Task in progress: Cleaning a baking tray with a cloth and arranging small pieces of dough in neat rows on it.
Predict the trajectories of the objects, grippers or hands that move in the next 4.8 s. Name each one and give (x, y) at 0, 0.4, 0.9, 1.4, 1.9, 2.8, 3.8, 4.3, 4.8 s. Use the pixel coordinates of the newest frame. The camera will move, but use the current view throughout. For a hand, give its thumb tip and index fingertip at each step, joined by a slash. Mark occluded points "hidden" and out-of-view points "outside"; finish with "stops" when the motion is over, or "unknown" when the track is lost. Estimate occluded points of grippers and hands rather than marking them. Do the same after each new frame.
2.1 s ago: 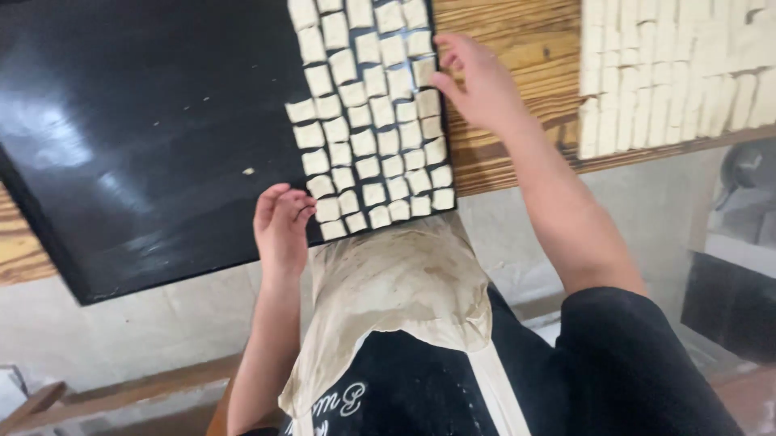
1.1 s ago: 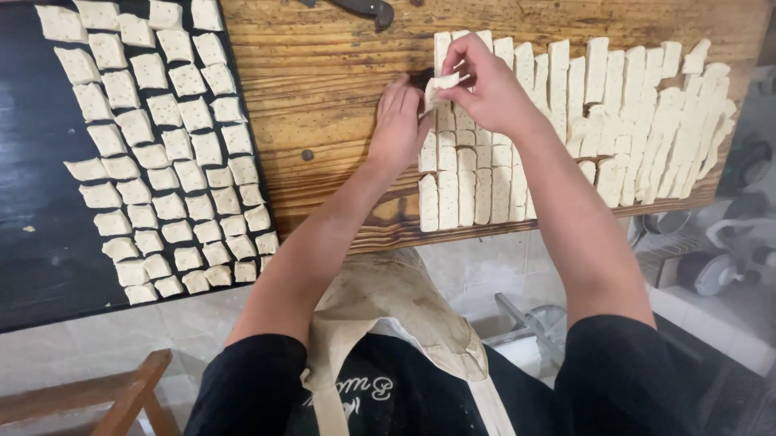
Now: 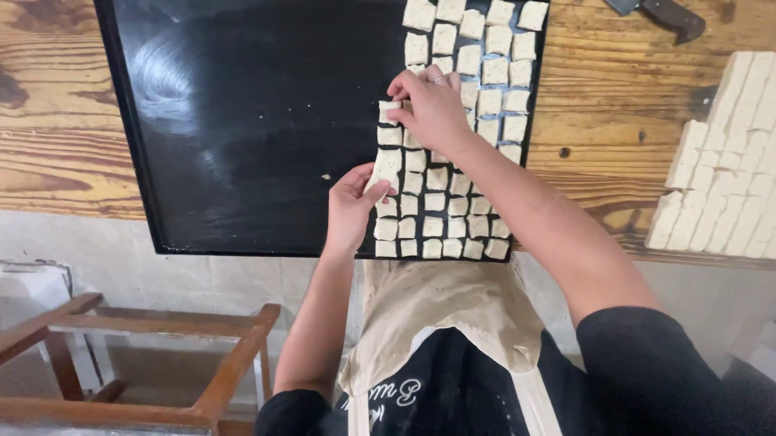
square dough piece: (388, 163) (391, 95) (390, 74) stops
square dough piece: (377, 187) (381, 152) (392, 61) (387, 40) stops
square dough piece: hidden hidden hidden hidden (694, 142) (669, 147) (591, 156) (380, 11) (385, 12)
square dough piece: hidden hidden hidden hidden hidden (632, 209) (450, 226) (350, 236) (342, 222)
square dough piece: hidden hidden hidden hidden hidden (640, 190) (466, 215) (372, 228) (350, 199)
left hand: (386, 181)/(385, 166) (384, 150)/(379, 133) (376, 120)/(363, 97) (340, 155)/(339, 146) (519, 189)/(527, 186) (632, 187)/(636, 180) (537, 228)/(538, 225) (354, 241)/(362, 228) (345, 230)/(341, 211)
right hand: (386, 114)/(394, 97) (380, 98)/(385, 83) (376, 70)/(382, 59) (450, 77)/(445, 68) (699, 149)/(707, 130) (663, 152)/(663, 139) (590, 166)/(603, 156) (381, 11)/(391, 5) (332, 206)/(335, 194)

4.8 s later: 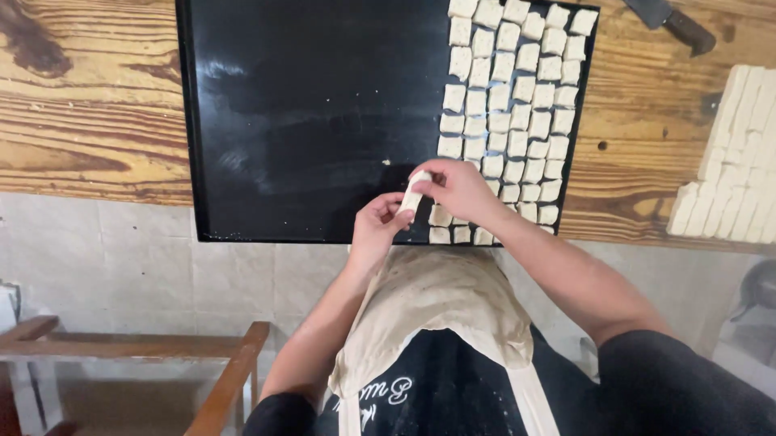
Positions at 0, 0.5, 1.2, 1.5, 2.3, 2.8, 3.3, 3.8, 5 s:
square dough piece: (409, 205) (421, 230) stops
square dough piece: (420, 182) (420, 206) stops
square dough piece: hidden hidden hidden (680, 213) (580, 220) (433, 187) (419, 190) stops
square dough piece: hidden hidden hidden hidden hidden (413, 229) (421, 176) (420, 164) (420, 164)
square dough piece: hidden hidden hidden hidden hidden (403, 247) (406, 220) (423, 151) (424, 142)
square dough piece: hidden hidden hidden hidden hidden hidden (405, 235) (412, 201) (430, 120)
left hand: (413, 213)/(407, 194) (422, 238)/(414, 228) (494, 221)/(487, 205) (644, 234)/(647, 215) (584, 229)/(581, 214) (408, 253)/(409, 231) (412, 225)/(409, 209) (412, 203)/(401, 189) (540, 186)/(544, 184)
right hand: (412, 184)/(412, 173) (418, 206)/(425, 198) (693, 208)/(712, 176) (676, 225)/(689, 203) (599, 207)/(593, 202) (427, 189)/(433, 181) (415, 177)/(418, 167) (420, 150)/(422, 143) (748, 96)/(775, 69)

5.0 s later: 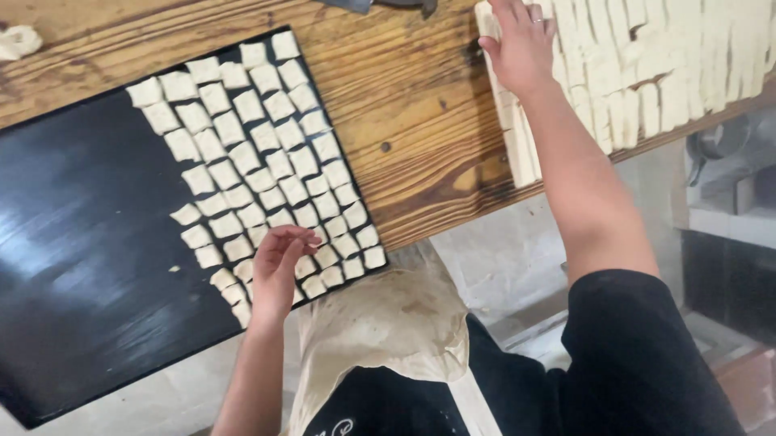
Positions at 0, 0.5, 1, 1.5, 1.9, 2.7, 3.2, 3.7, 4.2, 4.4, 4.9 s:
square dough piece: (486, 17) (500, 30) outside (398, 98) (192, 181) (174, 179) stops
square dough piece: hidden hidden (546, 26) (374, 143) (214, 257) (159, 160) (159, 153) stops
square dough piece: hidden hidden (521, 65) (359, 141) (210, 261) (165, 205) (140, 132) (142, 125) stops
square dough piece: hidden hidden hidden hidden hidden hidden hidden (497, 89) (528, 101) (496, 102) (223, 138)
left hand: (298, 238)/(304, 233) (503, 82)/(475, 33) (540, 64)/(535, 32) (392, 148)/(374, 132) (215, 270)/(200, 249) (146, 219)/(128, 202) (132, 162)/(110, 159) (127, 231)/(108, 223) (249, 241)/(239, 233) (277, 255)/(263, 239) (206, 375)/(207, 352)
right hand: (486, 36)/(490, 1) (492, 40)/(493, 20) (553, 15)/outside (396, 96)/(389, 81) (180, 189)/(169, 172) (154, 155)/(149, 155) (116, 129)/(122, 131) (364, 74)/(363, 49) (508, 114)/(527, 98) (495, 95)/(490, 91) (233, 145)/(222, 126)

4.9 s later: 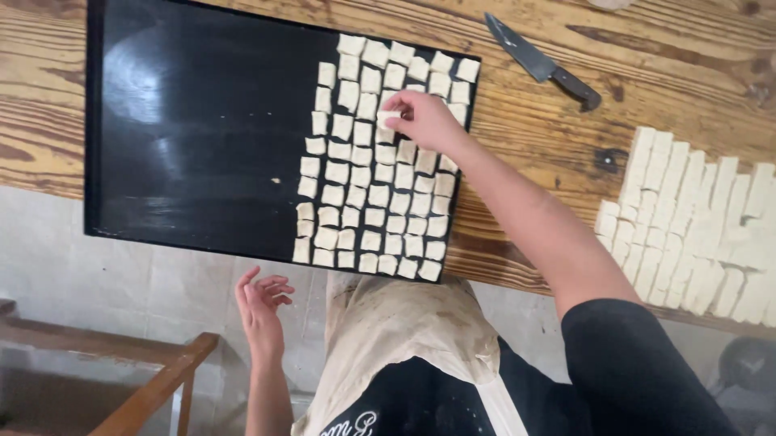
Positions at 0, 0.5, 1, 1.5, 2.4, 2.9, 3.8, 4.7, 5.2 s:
square dough piece: (388, 119) (322, 40) (315, 40) (323, 48) stops
left hand: (245, 288)/(255, 271) (125, 271)/(147, 261) (109, 252)/(123, 246) (120, 248)/(117, 245) (135, 239)/(135, 237) (129, 241)/(132, 238) (133, 237)/(134, 235) (132, 233)/(133, 234) (148, 231)/(145, 230)
right hand: (385, 127)/(386, 110) (332, 34)/(330, 17) (318, 39)/(316, 25) (320, 88)/(322, 69) (336, 139)/(338, 130) (330, 138)/(331, 130) (328, 140)/(330, 134) (328, 147)/(327, 142) (333, 148)/(334, 139)

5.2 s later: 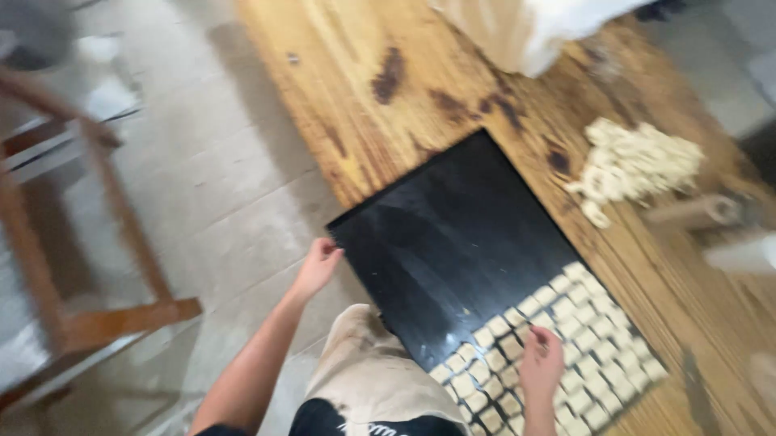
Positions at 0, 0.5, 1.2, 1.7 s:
left hand: (340, 250)/(336, 246) (335, 243)/(329, 243) (338, 243)/(329, 238) (344, 245)/(331, 222)
right hand: (533, 336)/(535, 329) (537, 342)/(535, 339) (537, 346)/(536, 339) (578, 368)/(623, 380)

